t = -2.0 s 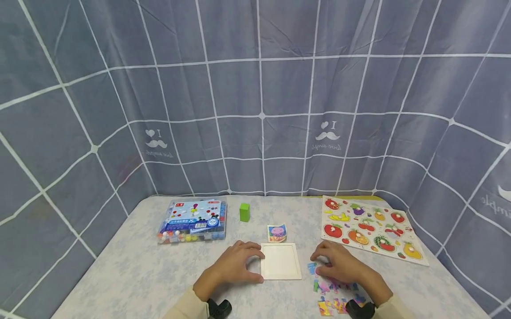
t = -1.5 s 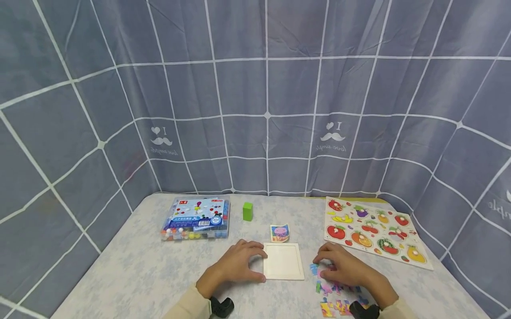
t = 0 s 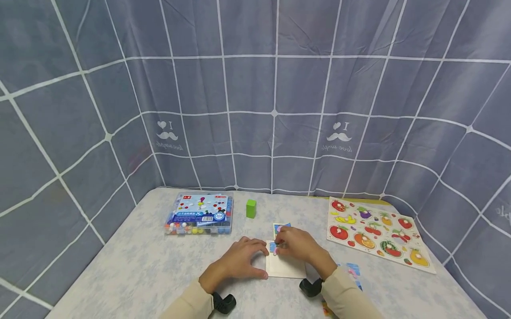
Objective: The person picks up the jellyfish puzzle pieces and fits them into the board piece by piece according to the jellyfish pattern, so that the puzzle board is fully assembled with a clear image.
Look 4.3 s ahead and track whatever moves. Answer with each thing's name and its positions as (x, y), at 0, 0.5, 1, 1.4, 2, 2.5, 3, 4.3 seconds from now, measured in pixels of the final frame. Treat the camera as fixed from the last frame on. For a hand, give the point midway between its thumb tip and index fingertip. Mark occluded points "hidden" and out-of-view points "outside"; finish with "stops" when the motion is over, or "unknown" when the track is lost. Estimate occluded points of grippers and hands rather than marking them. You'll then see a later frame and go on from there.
right hand: (274, 250) (273, 251) (270, 250) (270, 250) (270, 250) (271, 251) (271, 250) (331, 268)

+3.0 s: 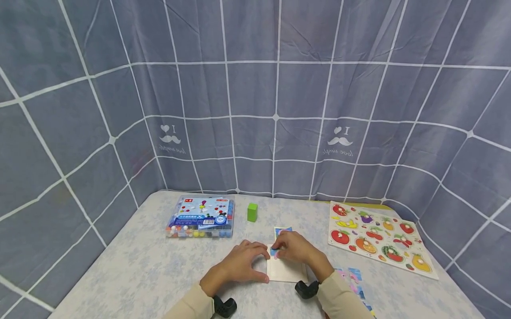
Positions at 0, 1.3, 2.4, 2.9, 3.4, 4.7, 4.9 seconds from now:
pink jellyfish head puzzle piece: (339, 272) (336, 272) (331, 264) (292, 252) (282, 253) stops
right hand: (272, 253) (333, 272) (329, 267) (292, 254) (284, 254) stops

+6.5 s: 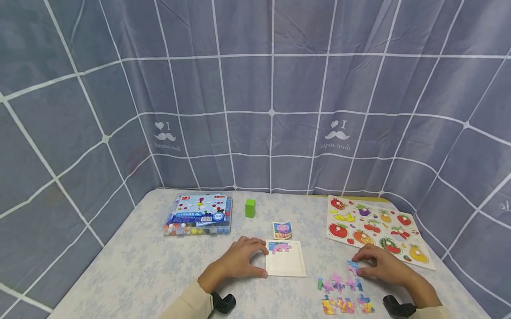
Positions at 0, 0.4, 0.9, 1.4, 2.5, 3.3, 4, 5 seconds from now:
light blue corner puzzle piece: (354, 267) (353, 267) (346, 261) (316, 247) (293, 247) stops
right hand: (353, 267) (352, 269) (346, 263) (316, 248) (293, 250) (290, 249) (308, 258) (320, 281)

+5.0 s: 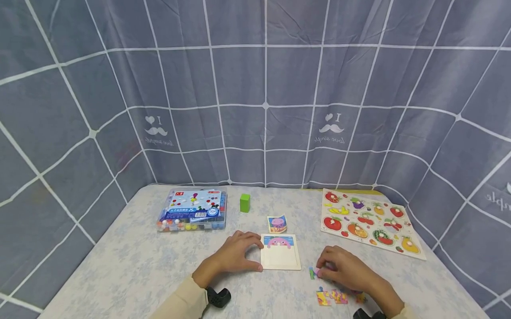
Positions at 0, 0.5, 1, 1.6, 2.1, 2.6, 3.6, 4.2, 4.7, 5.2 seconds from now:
green and pink puzzle piece: (315, 273) (316, 272) (296, 248) (269, 249) stops
pink tentacle center puzzle piece: (332, 277) (332, 277) (332, 277) hidden hidden hidden (333, 273) (332, 273) (331, 270) (301, 252)
right hand: (314, 275) (315, 277) (297, 250) (270, 251) (270, 251) (267, 253) (328, 271) (331, 278) (331, 275) (303, 253)

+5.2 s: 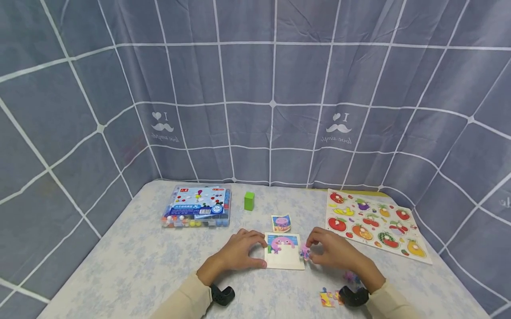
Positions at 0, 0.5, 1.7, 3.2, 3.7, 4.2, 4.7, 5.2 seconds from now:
pink tentacle center puzzle piece: (305, 253) (283, 249) stops
right hand: (307, 254) (285, 251) (282, 250) (281, 250) (311, 254) (352, 282) (352, 282) (347, 273)

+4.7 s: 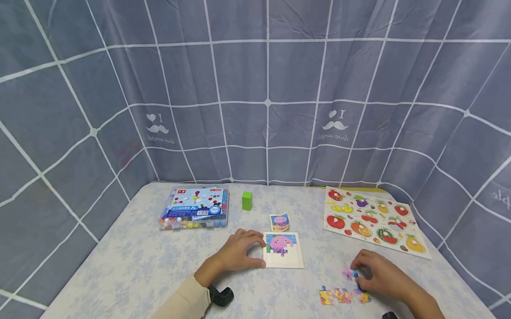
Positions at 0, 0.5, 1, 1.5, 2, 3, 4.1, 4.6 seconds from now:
pink and blue edge puzzle piece: (350, 274) (346, 268) (306, 245) (293, 247) stops
right hand: (351, 279) (346, 270) (308, 247) (292, 249) (290, 249) (289, 250) (327, 298) (327, 298)

